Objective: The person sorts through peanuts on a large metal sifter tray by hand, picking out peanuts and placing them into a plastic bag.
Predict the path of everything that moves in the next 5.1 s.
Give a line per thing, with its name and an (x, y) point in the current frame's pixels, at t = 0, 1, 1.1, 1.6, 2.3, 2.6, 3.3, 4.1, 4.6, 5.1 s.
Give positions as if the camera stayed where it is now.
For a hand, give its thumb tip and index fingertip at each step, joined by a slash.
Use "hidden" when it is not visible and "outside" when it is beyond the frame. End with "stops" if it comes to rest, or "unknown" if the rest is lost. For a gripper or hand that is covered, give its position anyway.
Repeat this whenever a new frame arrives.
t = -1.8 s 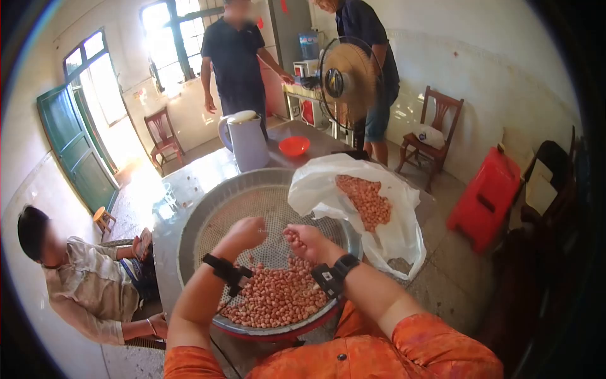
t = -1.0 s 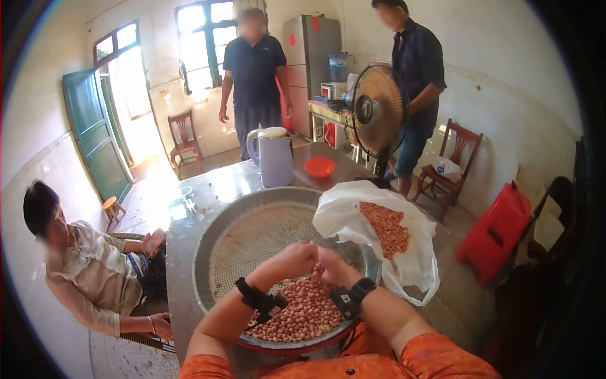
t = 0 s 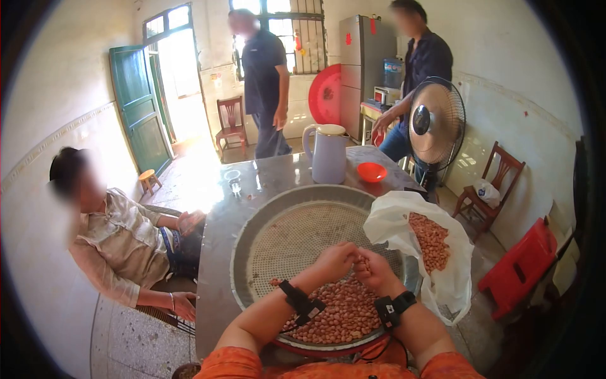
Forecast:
handful of peanuts: (362, 263) (376, 250) (374, 251) (356, 267) (387, 241) (438, 231) hidden hidden hidden hidden
left hand: (352, 255)/(354, 253) (350, 293)/(352, 277) (354, 306)/(361, 292) (347, 262)/(348, 258) (323, 276)/(321, 273) (326, 278)/(328, 274) (329, 257)/(333, 255) (345, 267)/(352, 268) (350, 255)/(359, 249) (335, 244)/(339, 241)
right hand: (360, 247)/(358, 252) (388, 234)/(370, 229) (388, 236)/(370, 230) (365, 243)/(345, 250) (384, 224)/(377, 226) (441, 210)/(435, 213) (357, 273)/(361, 261) (352, 267)/(348, 267) (358, 249)/(346, 257) (353, 249)/(348, 253)

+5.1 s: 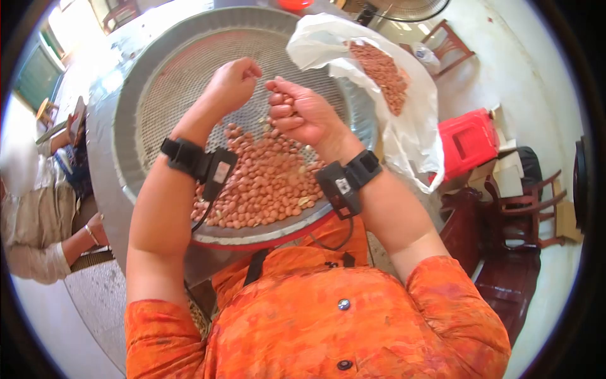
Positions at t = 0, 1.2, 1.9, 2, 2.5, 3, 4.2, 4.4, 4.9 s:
handful of peanuts: hidden hidden hidden hidden hidden (259, 112) (281, 101) stops
left hand: (249, 75)/(255, 70) (256, 85)/(259, 80) (288, 131)/(296, 127) (289, 134)/(296, 131) (236, 191)/(245, 172) (227, 126)/(228, 120) (262, 172)/(259, 169) (256, 179)/(252, 176) (217, 158)/(220, 157)
right hand: (280, 76)/(273, 82) (373, 62)/(371, 59) (322, 121)/(319, 117) (325, 127)/(323, 122) (271, 205)/(266, 171) (252, 101)/(238, 102) (274, 82)/(262, 84) stops

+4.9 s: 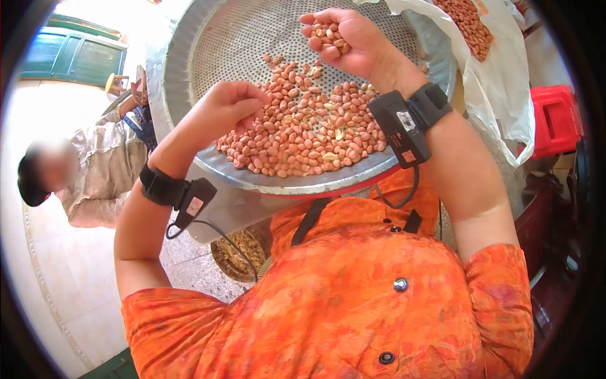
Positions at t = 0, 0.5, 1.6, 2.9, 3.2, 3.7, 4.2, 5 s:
handful of peanuts: (329, 38) (328, 41) (321, 34) (320, 38) (316, 41) (322, 42) stops
small unshelled peanut: hidden (263, 107) (300, 16) (297, 23) (300, 28) (301, 28) (302, 32) (301, 24)
left hand: (259, 102)/(266, 101) (253, 101)/(272, 96) (295, 11)/(299, 11) (296, 21)/(298, 33) (298, 26)/(294, 41) (296, 24)/(289, 37) (296, 33)/(290, 37) (289, 27)/(288, 39)
right hand: (318, 15)/(305, 20) (317, 18)/(304, 24) (303, 14)/(301, 17) (303, 20)/(302, 22) (302, 23)/(304, 29) (310, 23)/(311, 30) (308, 27)/(314, 34) (310, 19)/(305, 29)

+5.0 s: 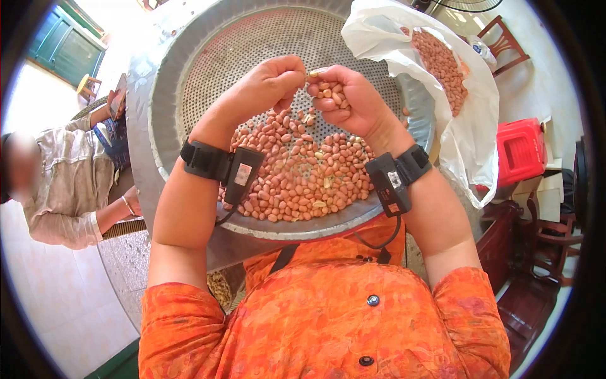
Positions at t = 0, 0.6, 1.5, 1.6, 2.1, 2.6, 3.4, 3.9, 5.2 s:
handful of peanuts: (331, 94) (333, 86) (456, 71) (451, 73) hidden hidden hidden hidden hidden
left hand: (302, 74)/(298, 86) (291, 57)/(287, 69) (291, 61)/(286, 74) (290, 63)/(285, 75) (270, 50)/(269, 65) (125, 268)/(124, 272) (279, 95)/(275, 84) (259, 160)/(259, 157) (243, 171)/(242, 167)
right hand: (321, 70)/(316, 79) (331, 61)/(314, 65) (451, 48)/(445, 48) (447, 45)/(440, 46) (331, 85)/(327, 82) (328, 83)/(324, 84) (312, 83)/(313, 86) (315, 100)/(311, 104) (314, 107)/(316, 103)

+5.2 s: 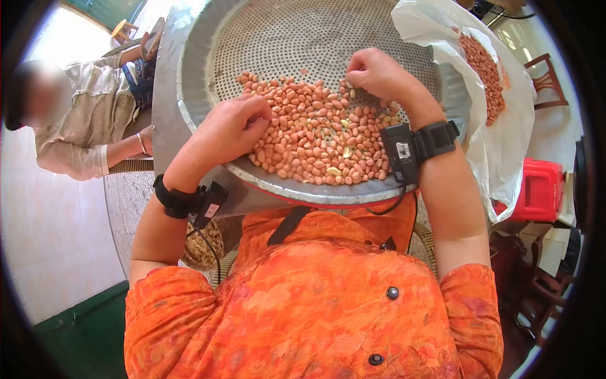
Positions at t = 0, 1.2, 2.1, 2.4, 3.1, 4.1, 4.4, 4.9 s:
handful of peanuts: hidden (374, 57) (370, 51) (400, 40) (366, 68) (376, 53) (361, 62) (371, 52)
left hand: (264, 119)/(264, 116) (348, 139)/(353, 125) (356, 45)/(355, 39) (373, 115)/(381, 102) (361, 55)/(360, 51) (347, 64)/(354, 62) (359, 25)/(368, 24) (327, 14)/(331, 10)
right hand: (351, 75)/(353, 73) (366, 40)/(361, 43) (362, 25)/(353, 38) (389, 14)/(379, 19) (364, 27)/(351, 48) (391, 22)/(355, 27) (369, 24)/(336, 42) (365, 27)/(352, 35)

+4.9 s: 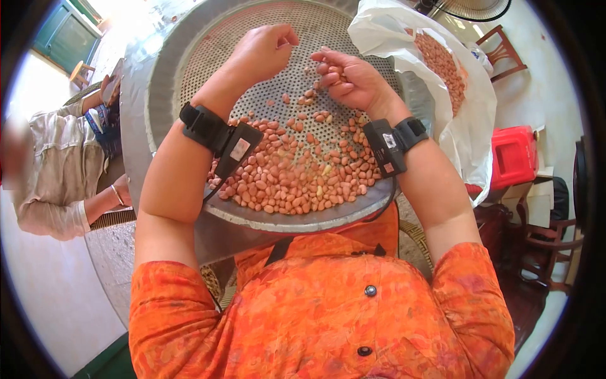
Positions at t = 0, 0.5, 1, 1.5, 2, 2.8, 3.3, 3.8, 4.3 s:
handful of peanuts: (334, 73) (446, 55) hidden hidden hidden hidden hidden hidden hidden
double handful of peanuts: hidden hidden hidden hidden hidden hidden (280, 167) (308, 72) hidden
left hand: (287, 41)/(290, 36) (290, 67)/(290, 63) (290, 70)/(290, 66) (314, 82)/(323, 74) (320, 94)/(322, 94) (194, 130)/(203, 111) (268, 177)/(278, 143) (301, 79)/(305, 75) (305, 38)/(311, 33)
right hand: (325, 48)/(314, 58) (436, 22)/(427, 31) (448, 61)/(445, 59) (394, 114)/(391, 107) (387, 144)/(386, 124) (354, 154)/(350, 112) (283, 196)/(281, 166) (315, 72)/(310, 71) (326, 37)/(309, 53)

